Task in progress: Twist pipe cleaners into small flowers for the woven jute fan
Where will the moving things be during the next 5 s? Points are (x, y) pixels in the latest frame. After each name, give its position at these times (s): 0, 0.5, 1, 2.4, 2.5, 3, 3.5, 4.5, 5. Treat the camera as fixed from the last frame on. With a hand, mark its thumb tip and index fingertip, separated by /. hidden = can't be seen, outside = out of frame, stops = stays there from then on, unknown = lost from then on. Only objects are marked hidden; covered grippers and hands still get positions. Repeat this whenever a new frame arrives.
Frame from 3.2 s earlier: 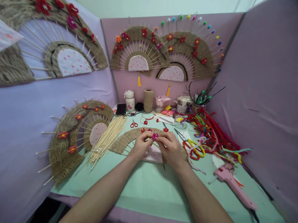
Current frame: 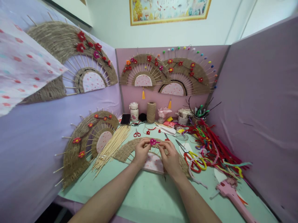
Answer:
magenta pipe cleaner flower: (153, 142) (152, 142) (152, 143) (141, 133) (133, 131) (121, 128) (124, 128) (149, 139) (153, 143)
small red-handled scissors: (137, 133) (137, 133) (137, 133) (137, 133) (137, 133) (137, 133) (142, 135) (159, 140) (161, 140)
left hand: (153, 143)/(153, 142) (154, 144)/(153, 142) (155, 146)/(155, 145) (139, 135)/(140, 133) (133, 131)/(133, 129) (122, 128)/(121, 127) (125, 130)/(124, 128) (150, 141)/(149, 139) (152, 145)/(153, 141)
right hand: (161, 146)/(158, 146) (158, 146)/(157, 146) (159, 147)/(158, 148) (184, 137)/(183, 137) (183, 138)/(182, 139) (138, 132)/(139, 131) unknown

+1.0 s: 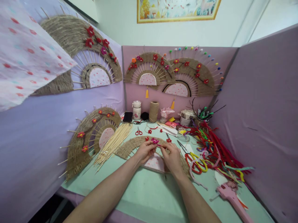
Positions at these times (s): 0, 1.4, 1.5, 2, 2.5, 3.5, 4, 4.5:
magenta pipe cleaner flower: (155, 142) (144, 131) (136, 128) (124, 125) (128, 126) (151, 137) (156, 142) (146, 133)
small red-handled scissors: (139, 131) (139, 131) (139, 131) (139, 131) (144, 133) (161, 140) (163, 140) (155, 144)
left hand: (158, 144)/(157, 143) (142, 132)/(143, 131) (136, 129)/(136, 127) (125, 125)/(124, 124) (128, 127)/(128, 125) (153, 140)/(151, 138) (155, 143)/(155, 139) (146, 135)/(144, 133)
right hand: (161, 146)/(160, 147) (187, 137)/(186, 138) (186, 138)/(185, 139) (140, 130)/(141, 129) unknown

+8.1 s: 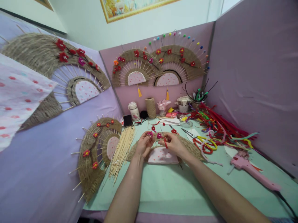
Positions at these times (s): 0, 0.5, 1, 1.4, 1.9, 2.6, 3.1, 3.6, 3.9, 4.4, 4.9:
magenta pipe cleaner flower: (150, 134) (146, 132) (133, 132) (130, 133) (138, 138) hidden hidden (136, 139) (145, 137) (160, 137) (157, 135)
small red-handled scissors: (164, 141) (162, 129) (143, 129) (144, 130) (144, 130) (150, 131) (148, 132) (143, 131) (141, 130) stops
left hand: (151, 135)/(150, 132) (147, 135)/(145, 134) (136, 136)/(133, 132) (132, 134)/(130, 133) (139, 135)/(138, 132) (149, 135)/(148, 137) (146, 136)/(146, 136) (130, 134)/(134, 135) (140, 132)/(145, 133) (156, 137)/(157, 135) (158, 137)/(157, 134)
right hand: (159, 142)/(162, 140) (156, 133)/(160, 131) (140, 131)/(143, 130) (137, 130)/(139, 130) (141, 130)/(142, 129) (146, 133)/(148, 133) (146, 133)/(147, 133) (140, 129)/(141, 129) (148, 138)/(144, 135) (162, 141)/(157, 134) (159, 137)/(158, 134)

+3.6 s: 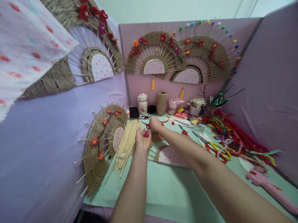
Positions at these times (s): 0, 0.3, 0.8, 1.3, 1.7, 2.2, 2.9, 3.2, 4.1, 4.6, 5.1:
magenta pipe cleaner flower: (146, 134) (158, 133) (175, 136) (174, 134) (176, 138) (177, 139) (178, 139) (178, 140) (181, 145) (179, 139) (178, 138)
left hand: (140, 127)/(143, 128) (153, 127)/(158, 129) (170, 135)/(173, 133) (174, 136)/(172, 132) (177, 139)/(177, 135) (179, 141)/(179, 136) (178, 140)/(179, 137) (179, 141)/(178, 140) (184, 146)/(181, 146) (179, 139)/(178, 139) (179, 138)/(179, 139)
right hand: (149, 124)/(149, 123) (161, 135)/(157, 131) (176, 140)/(172, 133) (176, 137)/(175, 132) (177, 143)/(173, 134) (176, 142)/(172, 137) (176, 141)/(173, 138) (182, 144)/(178, 135) (182, 147)/(179, 146) (185, 140)/(181, 139) (182, 140)/(180, 142)

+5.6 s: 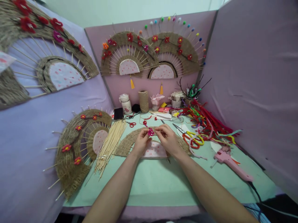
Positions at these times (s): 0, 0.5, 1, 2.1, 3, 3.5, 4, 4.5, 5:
right hand: (157, 131)/(154, 131) (158, 131)/(154, 129) (155, 133)/(153, 132) (155, 134)/(153, 132) (157, 131)/(154, 130) (158, 133)/(156, 134) (159, 134)/(159, 136) (158, 132)/(157, 136) (158, 131)/(157, 135)

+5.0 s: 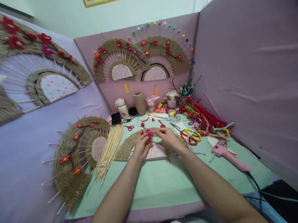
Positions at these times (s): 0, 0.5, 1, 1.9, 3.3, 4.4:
right hand: (155, 132)/(155, 136) (156, 132)/(154, 132) (155, 136)/(148, 132) (152, 136)/(151, 134) (152, 135)/(152, 137) (154, 135)/(153, 138)

